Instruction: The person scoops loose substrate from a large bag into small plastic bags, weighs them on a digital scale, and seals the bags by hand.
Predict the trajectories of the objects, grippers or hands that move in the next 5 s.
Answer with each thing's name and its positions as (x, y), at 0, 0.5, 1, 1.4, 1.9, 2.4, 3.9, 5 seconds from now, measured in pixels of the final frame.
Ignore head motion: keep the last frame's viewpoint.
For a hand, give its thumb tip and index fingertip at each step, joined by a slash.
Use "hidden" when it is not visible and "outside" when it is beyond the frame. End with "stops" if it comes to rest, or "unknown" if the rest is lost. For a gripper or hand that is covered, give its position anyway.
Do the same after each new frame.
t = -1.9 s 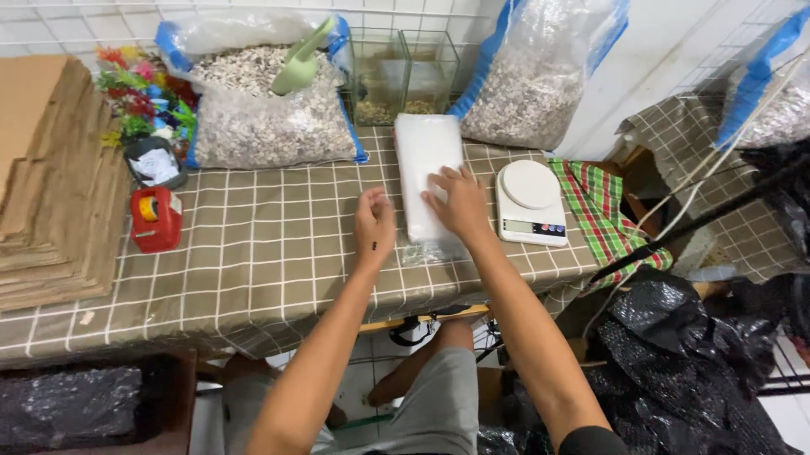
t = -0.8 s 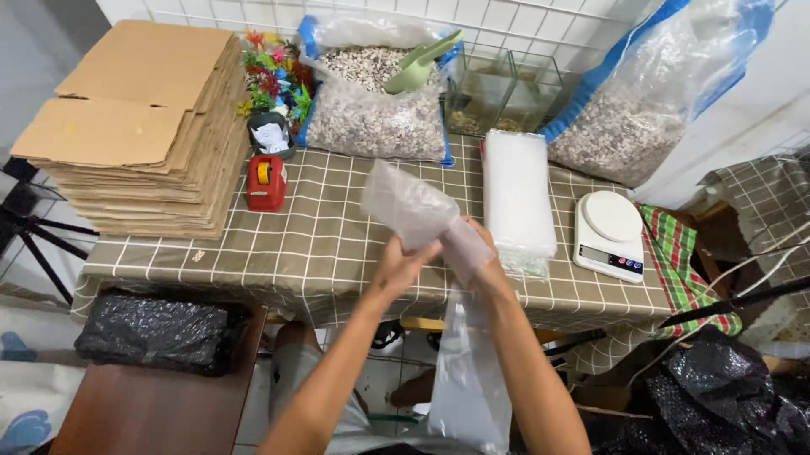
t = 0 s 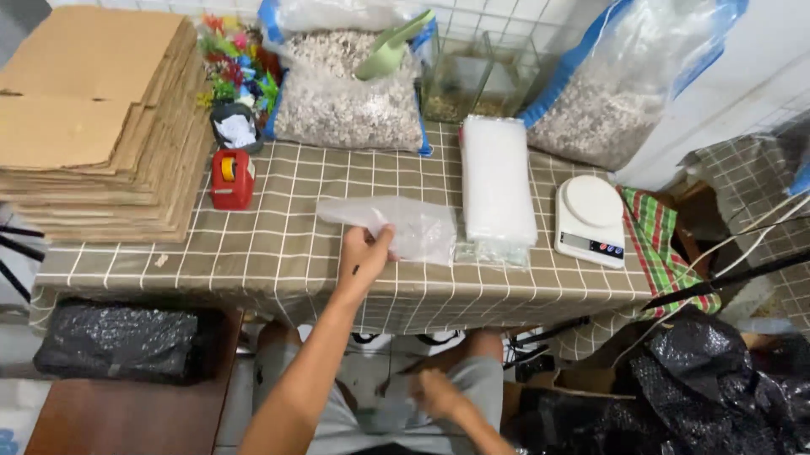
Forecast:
small clear plastic bag: (392, 226) (395, 226) (396, 226) (388, 234) (378, 255) (350, 321) (391, 240) (390, 225)
small clear plastic bag: (397, 402) (585, 155) (501, 176) (505, 173) hidden hidden hidden hidden
left hand: (389, 227)/(390, 232) (388, 228)/(387, 234) (391, 228)/(389, 231) (384, 247)/(377, 231) (319, 224)/(321, 217) (395, 292)/(396, 282) (389, 188)/(389, 206) (437, 50)/outside
right hand: (414, 399)/(424, 401) (623, 162)/(625, 129) (489, 214)/(485, 201) (478, 199)/(492, 188) (411, 283)/(417, 288) (402, 281)/(386, 279) (403, 201)/(393, 189) (426, 194)/(408, 182)

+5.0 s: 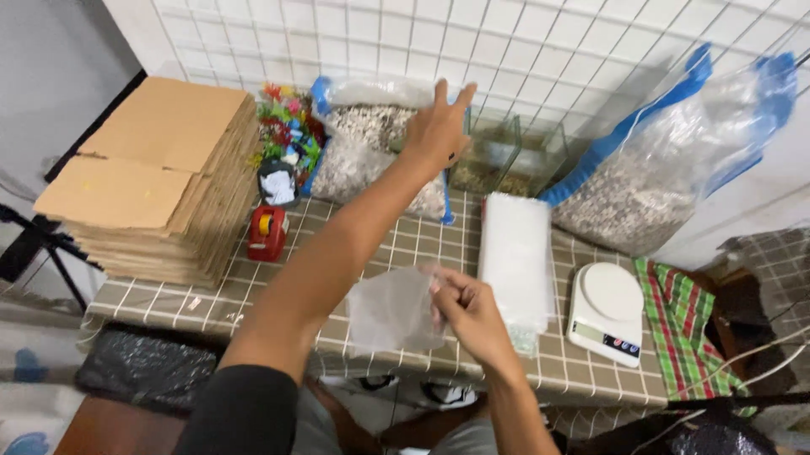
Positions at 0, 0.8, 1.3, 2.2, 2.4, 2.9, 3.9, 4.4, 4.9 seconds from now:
small clear plastic bag: (395, 310) (390, 305) (376, 313) (377, 314) (380, 314) (387, 300) (424, 254) (428, 185) (409, 224)
light green plastic scoop: hidden (356, 110) (356, 120) (364, 131) (371, 132) (383, 142) (361, 135) (344, 131) (334, 173)
left hand: (463, 138)/(472, 86) (357, 72)/(343, 65) (312, 128)/(333, 94) (376, 101)/(347, 96) (380, 112)/(366, 93) (374, 128)/(360, 137) (355, 138)/(347, 125) (328, 139)/(320, 122) (300, 179)/(303, 160)
right hand: (432, 285)/(418, 268) (426, 278)/(412, 261) (413, 284)/(400, 267) (413, 287)/(402, 268) (418, 286)/(404, 271) (427, 276)/(414, 260) (451, 228)/(446, 215) (426, 166)/(419, 160) (399, 191)/(397, 188)

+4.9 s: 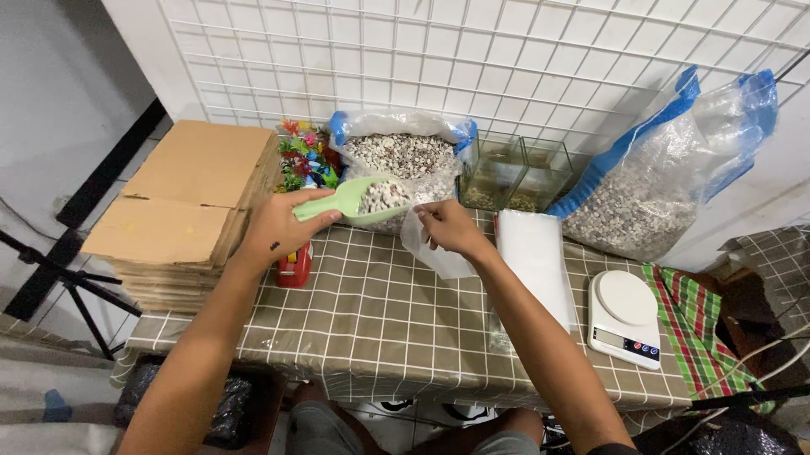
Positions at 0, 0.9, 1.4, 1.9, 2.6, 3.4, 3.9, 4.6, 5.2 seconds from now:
small clear plastic bag: (430, 244) (422, 272) (432, 260) (461, 265) (461, 257) (457, 266) (486, 252) (669, 256) (688, 276)
light green plastic scoop: (361, 201) (396, 233) (413, 196) (377, 153) (373, 154) (455, 191) (421, 154) (397, 242) (413, 258)
left hand: (333, 209)/(333, 190) (397, 220)/(390, 201) (414, 181)/(371, 173) (374, 162)/(359, 150) (363, 165)/(354, 150) (443, 196)/(440, 169) (399, 176)/(383, 162) (382, 267)/(372, 258) (401, 284)/(386, 266)
right hand: (420, 213)/(416, 211) (418, 220)/(406, 216) (453, 219)/(439, 217) (477, 236)/(484, 232) (487, 226)/(475, 213) (478, 227)/(467, 211) (515, 207)/(500, 189) (734, 212)/(717, 198) (756, 240)/(747, 226)

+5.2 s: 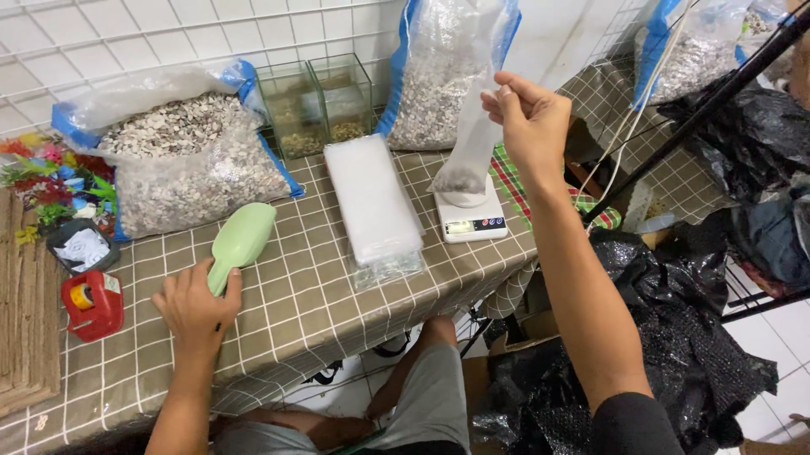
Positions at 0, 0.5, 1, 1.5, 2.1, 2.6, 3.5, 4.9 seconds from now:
small clear plastic bag: (470, 145) (503, 147) (532, 146) (519, 136) (494, 143) (485, 146) (472, 148) (473, 149)
left hand: (235, 273)/(212, 262) (401, 271)/(404, 259) (478, 239)/(486, 228) (472, 247)/(480, 224) (327, 242)/(335, 243) stops
right hand: (502, 87)/(493, 76) (548, 81)/(538, 64) (585, 90)/(580, 70) (574, 86)/(565, 67) (537, 87)/(527, 73) (523, 85)/(516, 72) (497, 102)/(490, 89) (475, 125)/(493, 105)

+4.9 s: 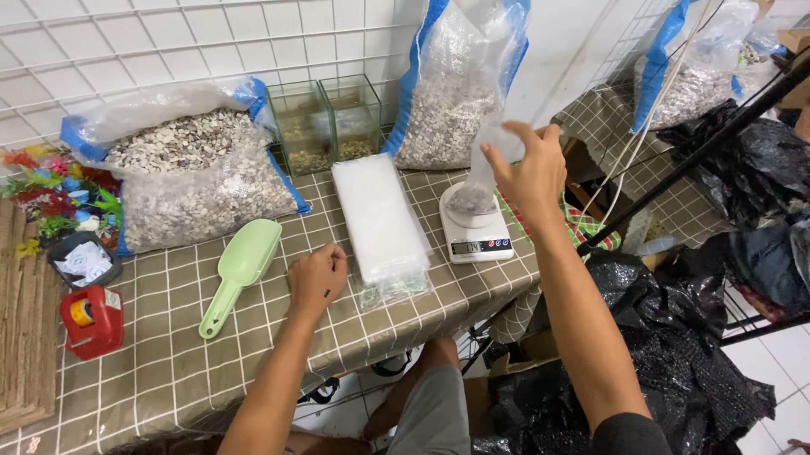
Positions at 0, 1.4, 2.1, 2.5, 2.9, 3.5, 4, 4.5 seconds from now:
small clear plastic bag: (485, 171) (170, 168) (156, 164) (162, 150) (180, 192) (294, 225) (441, 213) (500, 174)
left hand: (339, 261)/(342, 264) (186, 190)/(200, 202) (151, 150)/(164, 171) (146, 136)/(157, 152) (195, 209)/(212, 209) (289, 250)/(292, 238) (341, 241)/(342, 219) (325, 278)/(330, 270)
right hand: (487, 148)/(505, 129) (252, 188)/(257, 155) (257, 205)/(258, 181) (267, 216)/(266, 194) (245, 172)/(227, 216) (295, 194)/(290, 201) (436, 146)/(433, 161) (527, 128)/(516, 135)

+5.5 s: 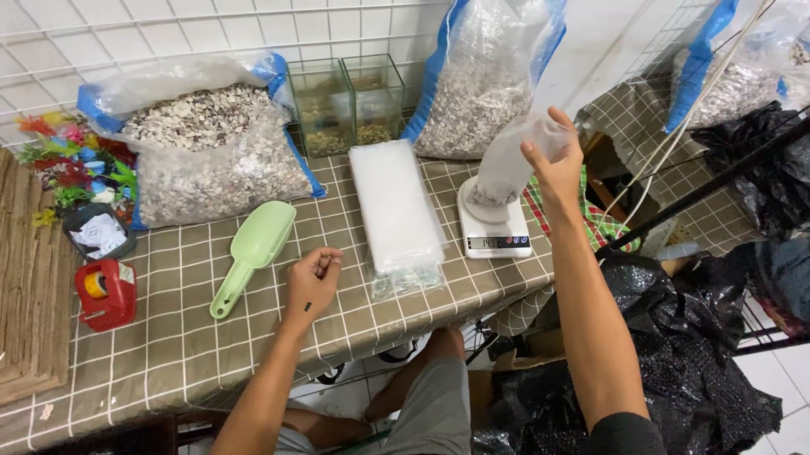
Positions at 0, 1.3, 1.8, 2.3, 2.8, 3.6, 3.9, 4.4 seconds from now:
small clear plastic bag: (510, 162) (440, 184) (286, 291) (280, 298) (279, 296) (205, 167) (182, 135) (163, 124)
left hand: (334, 265)/(342, 260) (349, 274)/(330, 236) (241, 284)/(218, 229) (240, 293)/(249, 290) (323, 362)/(301, 282) (227, 191)/(236, 199) (179, 142)/(202, 160) (154, 111)/(178, 125)
right hand: (521, 140)/(554, 107) (454, 159)/(453, 170) (300, 280)/(296, 280) (308, 252)/(301, 234) (275, 252)/(263, 243) (314, 227)/(316, 220) (316, 265)/(313, 252) (316, 265)/(311, 255)

